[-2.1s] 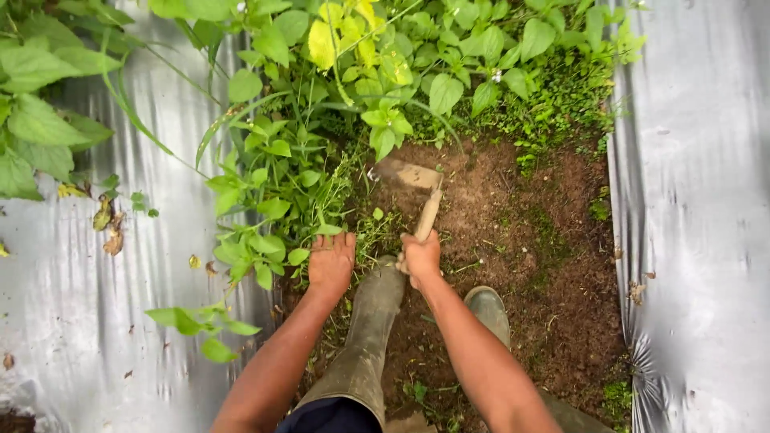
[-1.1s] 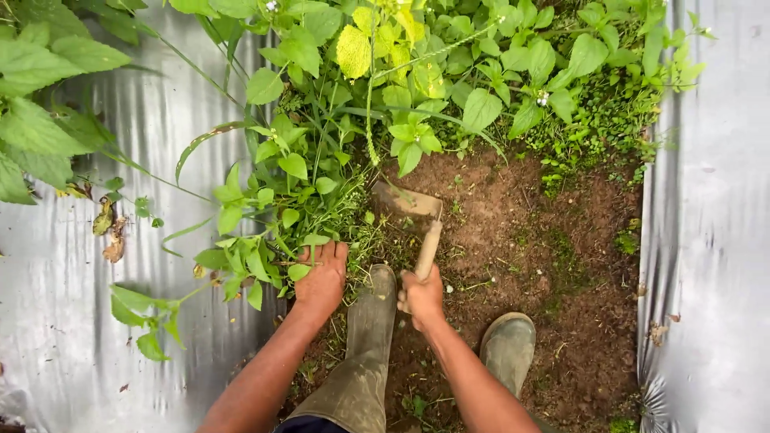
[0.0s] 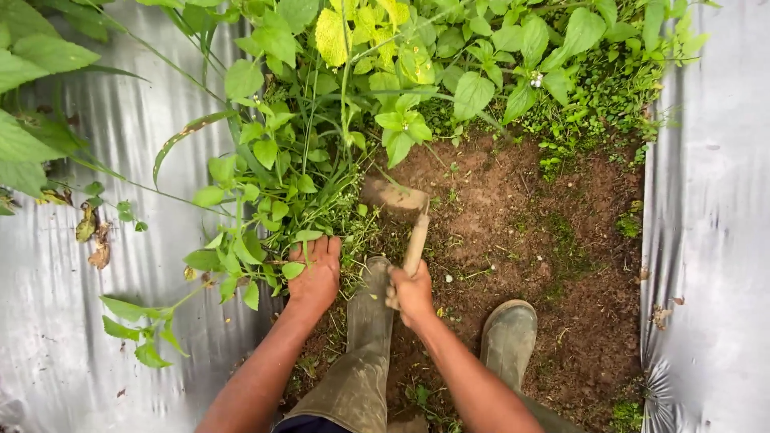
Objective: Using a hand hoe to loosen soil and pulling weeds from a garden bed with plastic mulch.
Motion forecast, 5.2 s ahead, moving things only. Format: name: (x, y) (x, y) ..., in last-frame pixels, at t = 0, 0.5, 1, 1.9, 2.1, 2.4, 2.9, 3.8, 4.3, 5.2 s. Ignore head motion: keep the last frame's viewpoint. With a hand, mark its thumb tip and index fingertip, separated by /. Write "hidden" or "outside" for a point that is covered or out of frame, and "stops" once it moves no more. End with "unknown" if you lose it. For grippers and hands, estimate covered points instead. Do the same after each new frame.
hand hoe with wooden handle: (419, 226) (431, 204) (399, 204) (399, 212) (401, 238) (430, 230) (432, 214) (442, 225) (450, 221) (440, 223)
bunch of small leafy weeds: (310, 221) (308, 219) (307, 220) (306, 215) (309, 206) (304, 217) (306, 212) (303, 251) (310, 240) (305, 236)
left hand: (332, 257)/(340, 236) (333, 257)/(343, 235) (333, 256)/(344, 232) (335, 254)/(351, 228) (328, 240)/(346, 218) (333, 243)/(333, 229) (328, 233)/(330, 233) (322, 292)/(327, 285) (334, 274)/(340, 258) (332, 271)/(333, 251)
right hand: (391, 265)/(399, 259) (384, 239)/(393, 234) (376, 244)/(382, 237) (375, 261)/(383, 253) (373, 287)/(382, 279) (398, 274)/(409, 272) (394, 254)/(403, 251) (400, 264)/(410, 260) (402, 261)/(412, 256) (404, 272)/(412, 268)

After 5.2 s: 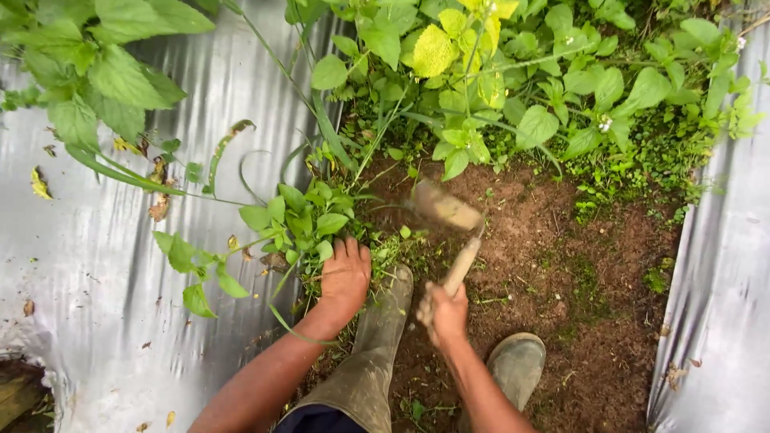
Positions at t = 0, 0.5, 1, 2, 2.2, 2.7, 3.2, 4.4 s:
hand hoe with wooden handle: (469, 248) (445, 255) (472, 249) (474, 255) (478, 251) (533, 278) (458, 241) (568, 279)
bunch of small leafy weeds: (334, 235) (335, 242) (343, 260) (360, 233) (365, 231) (403, 270) (395, 268) (444, 266)
left hand: (354, 274)/(359, 255) (354, 269)/(354, 265) (357, 305)/(361, 293) (382, 249)/(378, 236) (376, 251)/(377, 239) (415, 288)/(421, 286) (413, 289)/(418, 290) (433, 285)/(451, 269)
right hand: (426, 289)/(434, 286) (406, 298)/(416, 293) (440, 292)/(454, 288) (444, 292)/(453, 291) (448, 291)/(456, 290) (482, 299)/(491, 297) (468, 298)/(465, 278) (510, 301)/(517, 298)

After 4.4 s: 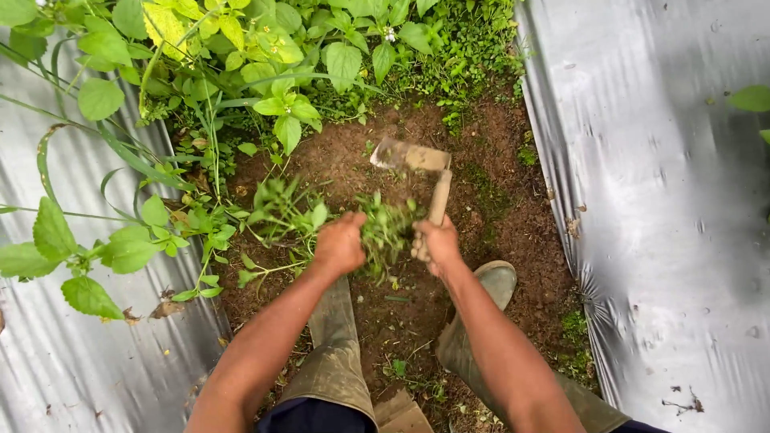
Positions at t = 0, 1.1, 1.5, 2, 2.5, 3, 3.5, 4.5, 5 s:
hand hoe with wooden handle: (442, 186) (386, 165) stops
bunch of small leafy weeds: (351, 229) (317, 257) (312, 254) (331, 244) (365, 249) (370, 257) (375, 257) (767, 407) outside
left hand: (349, 250)/(359, 228) (291, 245)/(292, 248) (311, 240)/(296, 245) (344, 237)/(322, 237) (366, 258)/(344, 242) (371, 271)/(356, 249) (398, 262)/(379, 272) outside outside
right hand: (417, 230)/(424, 224) (438, 172)/(449, 173) (366, 235)/(359, 217) (395, 212)/(378, 195) (397, 267)/(391, 244) (395, 277)/(396, 236) (404, 252)/(405, 245) outside outside

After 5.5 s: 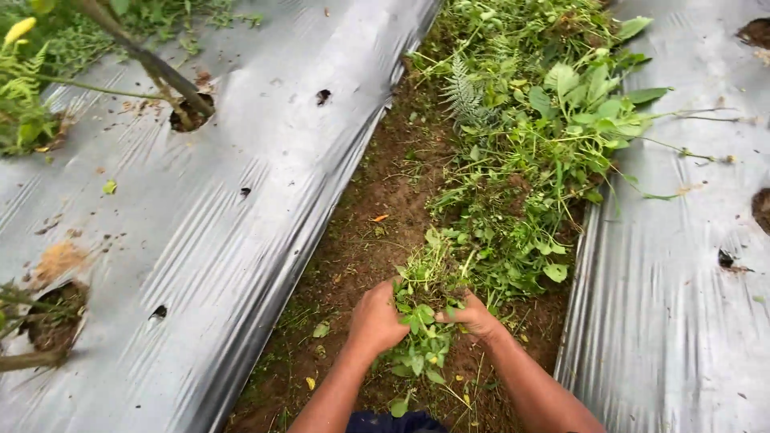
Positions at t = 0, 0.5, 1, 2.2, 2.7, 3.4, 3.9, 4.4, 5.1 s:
bunch of small leafy weeds: (430, 301) (489, 276) (496, 265) (496, 265) hidden hidden hidden hidden hidden
left hand: (409, 323)/(395, 286) (464, 279)/(451, 254) (482, 280)/(462, 245) (436, 364)/(409, 385) outside outside outside outside outside
right hand: (437, 309)/(451, 288) (508, 277)/(529, 254) (532, 279)/(544, 265) (397, 318)/(399, 299) outside outside outside outside outside

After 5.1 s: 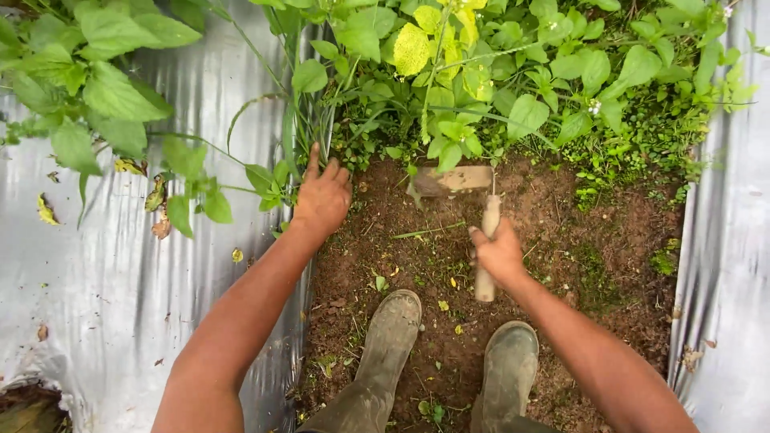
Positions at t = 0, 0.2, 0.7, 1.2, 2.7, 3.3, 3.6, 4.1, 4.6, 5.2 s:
hand hoe with wooden handle: (491, 210) (443, 223) (426, 237) (399, 260) (414, 270) (419, 262) (399, 262) (406, 259) (410, 251) (406, 246)
long-stemmed weeds with grass blades: (265, 189) (264, 186) (260, 187) (261, 188) (263, 194) (251, 189) (250, 188) (254, 184) (223, 209) (258, 177)
left hand: (334, 206)/(339, 193) (336, 201)/(339, 193) (340, 224)/(338, 205) (325, 230)/(334, 221) (334, 226)/(328, 227) (329, 202)/(327, 211) (327, 197)/(325, 211) (326, 189)/(326, 206) (308, 171)/(318, 168) (334, 193)/(329, 192)
right hand: (469, 234)/(481, 229) (421, 232)/(428, 227) (402, 244)/(408, 243) (384, 274)/(390, 271) (393, 288)/(399, 285) (393, 275)/(400, 273) (376, 279)/(382, 277) (375, 273)/(382, 269) (385, 264)/(394, 265) (383, 258)/(392, 257)

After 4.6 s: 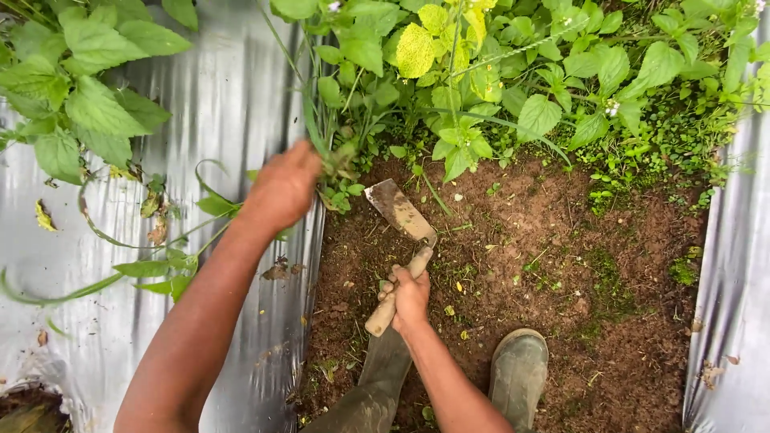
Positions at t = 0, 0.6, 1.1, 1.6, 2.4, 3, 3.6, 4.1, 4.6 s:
hand hoe with wooden handle: (419, 255) (414, 249) (432, 248) (435, 241) (433, 244) (435, 245) (435, 244) (434, 244) (451, 251)
long-stemmed weeds with grass blades: (223, 219) (260, 184) (262, 168) (274, 167) (257, 152) (261, 162) (235, 212) (284, 216) (299, 248)
left hand: (312, 175)/(323, 171) (340, 196)/(335, 195) (345, 174)/(343, 171) (365, 159)/(358, 171) (332, 158)/(326, 157) (334, 167)/(324, 150) (341, 223)/(340, 221) (356, 181)/(373, 154) (367, 240)/(360, 247)
right hand: (392, 268)/(401, 269) (390, 261)/(400, 261) (406, 255)/(416, 256) (409, 251)/(419, 254) (408, 253)/(417, 254) (409, 255)/(418, 255) (408, 253)/(418, 252) (405, 254)/(417, 253) (423, 257)/(433, 259)

